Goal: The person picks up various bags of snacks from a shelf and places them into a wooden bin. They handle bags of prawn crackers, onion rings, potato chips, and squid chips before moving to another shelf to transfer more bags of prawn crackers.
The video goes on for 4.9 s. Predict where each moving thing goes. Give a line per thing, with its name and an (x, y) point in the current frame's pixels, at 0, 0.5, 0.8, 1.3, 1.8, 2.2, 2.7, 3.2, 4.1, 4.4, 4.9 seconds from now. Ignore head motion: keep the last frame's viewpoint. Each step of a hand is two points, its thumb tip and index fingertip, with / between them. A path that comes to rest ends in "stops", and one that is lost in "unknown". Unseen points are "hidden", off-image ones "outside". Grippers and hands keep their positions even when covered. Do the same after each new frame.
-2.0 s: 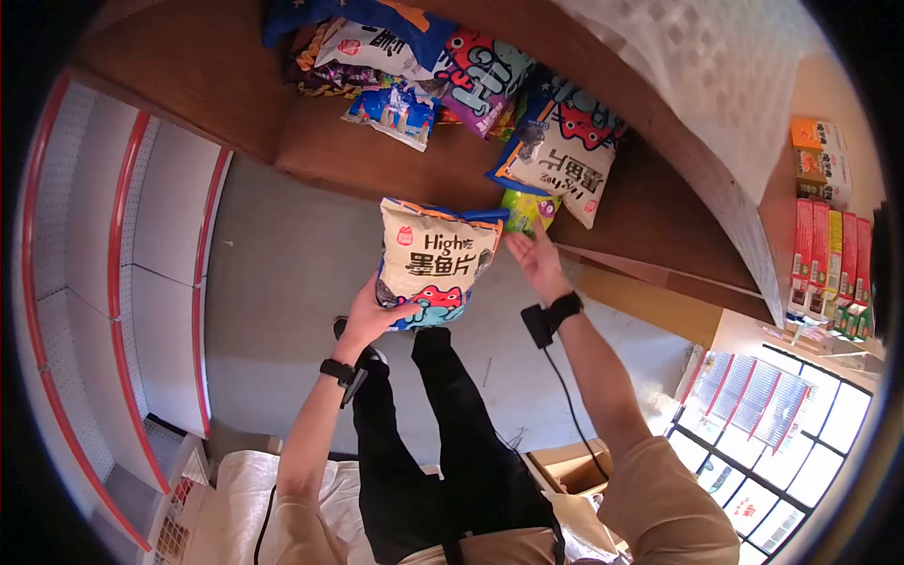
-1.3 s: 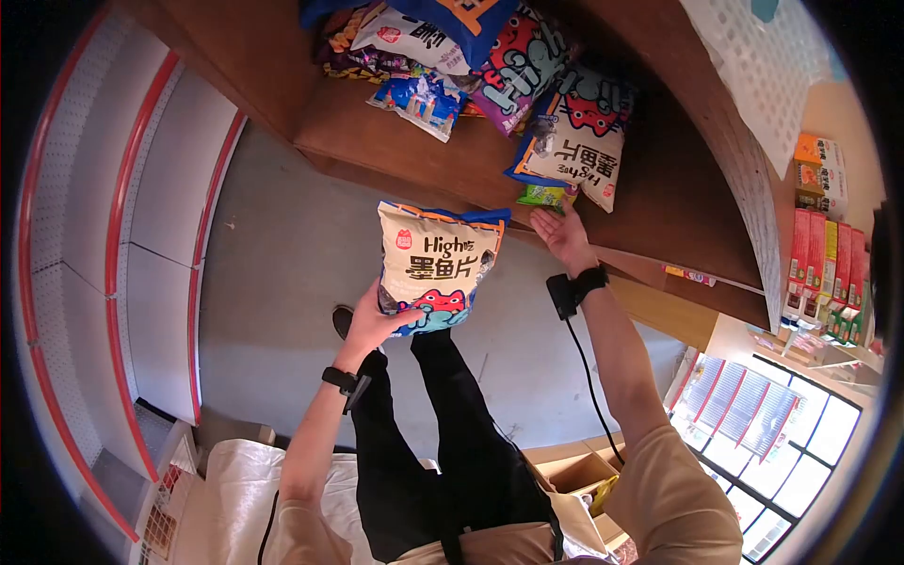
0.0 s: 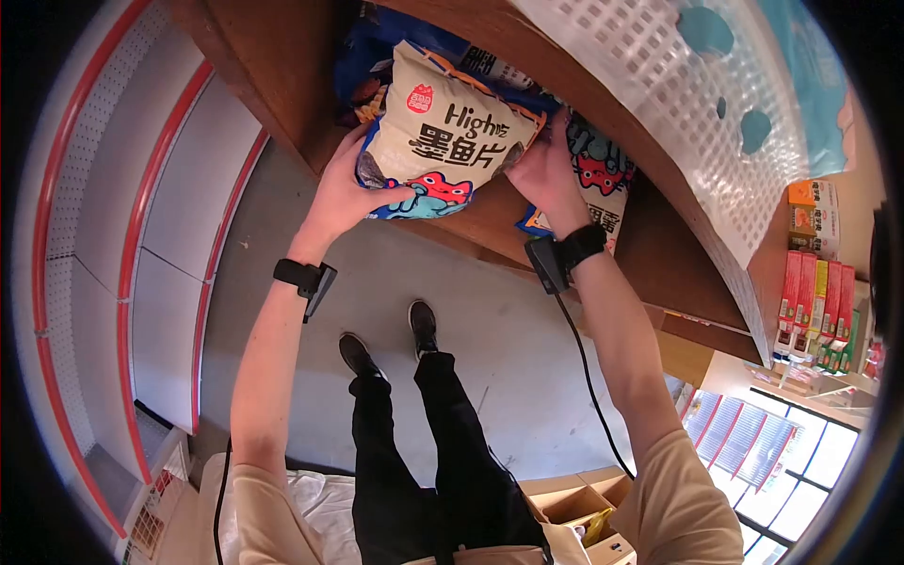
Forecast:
beige and blue squid chips bag: (449, 138) (460, 139) (501, 196) (564, 198) (627, 154) stops
beige and blue squid chips bag: (459, 54) (459, 54) (459, 54) (459, 54) (459, 54) (459, 54) (459, 54) (459, 54) (400, 42) (396, 46) (404, 53)
left hand: (411, 192)/(384, 128) (414, 197)/(393, 126) (418, 159)/(402, 117) (444, 121)/(437, 85) (447, 123)/(436, 87) (451, 119)/(434, 85) (454, 117)/(437, 85) (454, 120)/(443, 92) (459, 114)/(433, 82) (457, 119)/(429, 84) (442, 119)/(418, 98)
right hand: (558, 117)/(514, 108) (483, 172)/(478, 154) (535, 224)/(536, 201) (602, 224)/(583, 207) (657, 182)/(634, 170) (628, 177)/(590, 177) (618, 172)/(592, 170) (478, 171)/(452, 183) (529, 2)/outside outside (522, 32)/(464, 18)

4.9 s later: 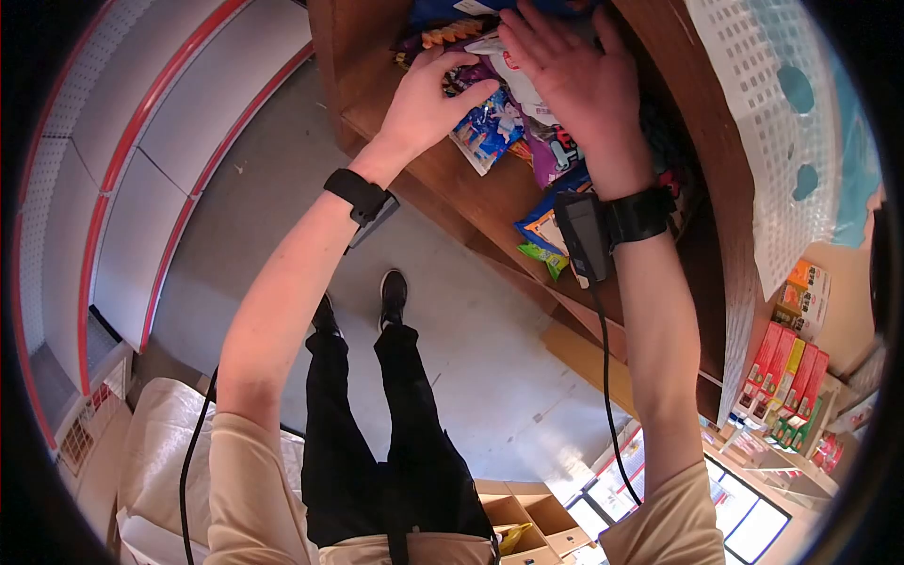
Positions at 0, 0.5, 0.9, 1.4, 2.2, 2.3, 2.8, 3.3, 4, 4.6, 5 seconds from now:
beige and blue squid chips bag: (480, 8) (543, 15) (543, 15) (543, 15) (543, 15) (543, 15) hidden hidden hidden hidden hidden
white and purple squid chips bag: (540, 110) (540, 110) (564, 77) (554, 80) (551, 110) (551, 110) (551, 110) (551, 110) hidden hidden hidden
left hand: (490, 87)/(472, 61) (492, 65)/(433, 25) (513, 53)/(493, 13) (513, 48)/outside (476, 88)/(455, 56) (465, 106)/(447, 76) (298, 375)/(288, 366) (254, 468)/(252, 462) (139, 413)/(144, 404) (39, 336)/(44, 328) (46, 343)/(52, 337)
right hand: (600, 31)/outside (603, 90)/(558, 77) (560, 146)/(585, 93) (573, 130)/(592, 80) (564, 191)/(594, 149) (548, 224)/(567, 184) (500, 381)/(505, 369) (407, 351)/(419, 326) unknown

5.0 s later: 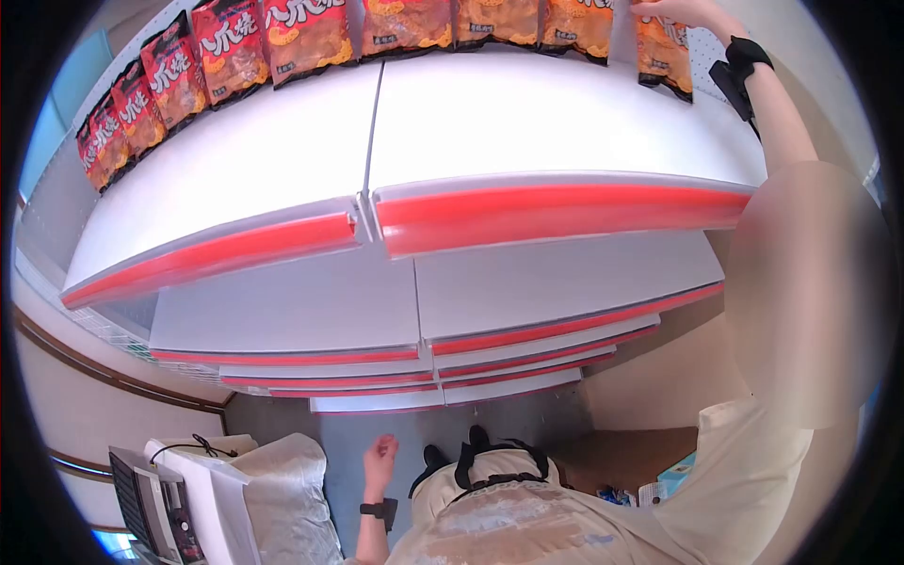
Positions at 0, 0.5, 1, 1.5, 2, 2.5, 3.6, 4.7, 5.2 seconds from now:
orange snack bag: (664, 51) (691, 41) (736, 323) (550, 412) (473, 421) (411, 434) (407, 446) outside hidden
orange snack bag: (578, 23) (578, 23) (578, 23) (578, 23) (578, 23) (593, 4) hidden outside hidden
left hand: (394, 443)/(392, 439) (392, 432)/(390, 426) (442, 408)/(440, 389) (563, 449)/(559, 366) (481, 452)/(466, 398) (427, 456)/(404, 426) (401, 468)/(407, 437) outside outside
right hand: (636, 14)/(647, 3) (687, 2)/outside (824, 258)/(842, 208) (565, 410)/(566, 384) (730, 169)/(733, 167) outside (830, 376)/(835, 324) outside unknown

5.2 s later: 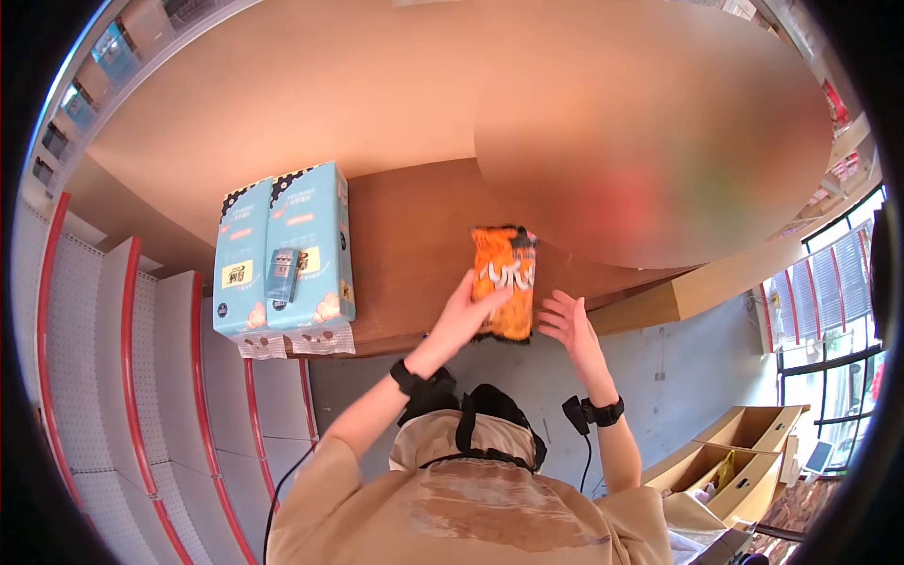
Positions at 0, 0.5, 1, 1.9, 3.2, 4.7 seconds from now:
orange snack bag: (504, 285) (536, 163) (555, 153) (541, 150) stops
orange snack bag: (497, 234) (543, 178) (563, 168) (550, 193) hidden hidden
left hand: (507, 289)/(501, 272) (552, 158)/(527, 162) (553, 151)/(533, 161) (385, 489)/(389, 491) outside/(266, 564) (191, 537)/(176, 518)
right hand: (580, 299)/(553, 294) (632, 302)/(606, 306) (645, 299)/(622, 307) (464, 413)/(465, 400) unknown

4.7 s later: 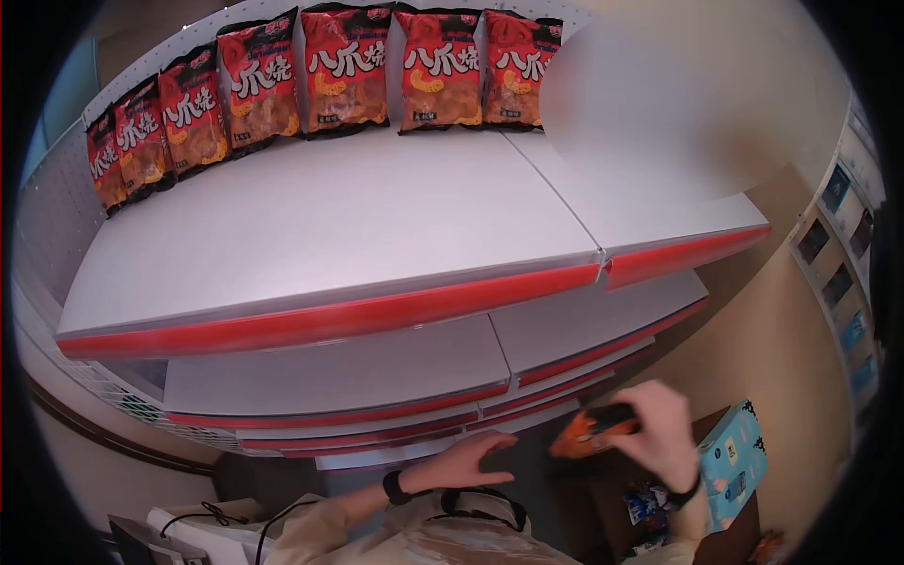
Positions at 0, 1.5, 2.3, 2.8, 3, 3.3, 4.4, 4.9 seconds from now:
orange snack bag: (590, 431) (391, 450) (350, 458) (394, 474) (439, 482) (541, 512) outside outside
red snack bag: (518, 71) (453, 67) (569, 55) (753, 184) (717, 374) (685, 522) outside outside
left hand: (511, 477)/(516, 440) (406, 474)/(388, 451) (364, 483)/(340, 459) (403, 499)/(385, 470) (443, 508)/(430, 478) (540, 539)/(534, 504) outside outside/(744, 558)
right hand: (603, 441)/(620, 403) (510, 44)/(560, 26) (562, 40)/(583, 13) (780, 179)/(790, 157) (747, 376)/(773, 354) (703, 518)/(723, 503) outside outside

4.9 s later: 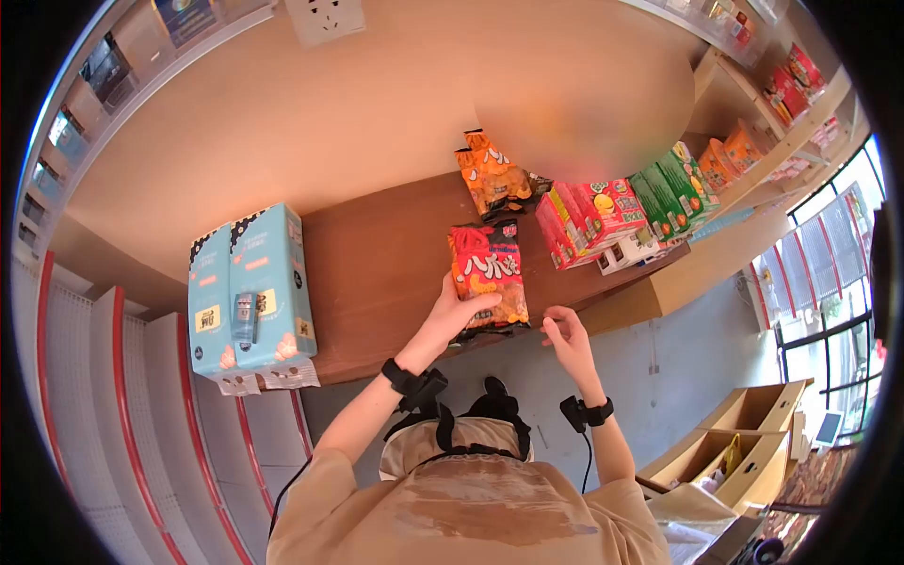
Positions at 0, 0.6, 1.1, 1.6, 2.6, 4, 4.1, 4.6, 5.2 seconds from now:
orange snack bag: (492, 325) (528, 282) (545, 271) (548, 275) hidden hidden hidden hidden hidden
red snack bag: (489, 274) (517, 236) (529, 228) (527, 229) (527, 229) hidden hidden hidden hidden
left hand: (495, 294)/(475, 265) (526, 254)/(492, 246) (531, 241)/(501, 219) (509, 253)/(481, 240) outside outside outside outside outside
right hand: (546, 322)/(548, 312) (586, 322)/(586, 314) (592, 323)/(590, 314) (586, 326)/(584, 318) (407, 490)/(401, 467) unknown

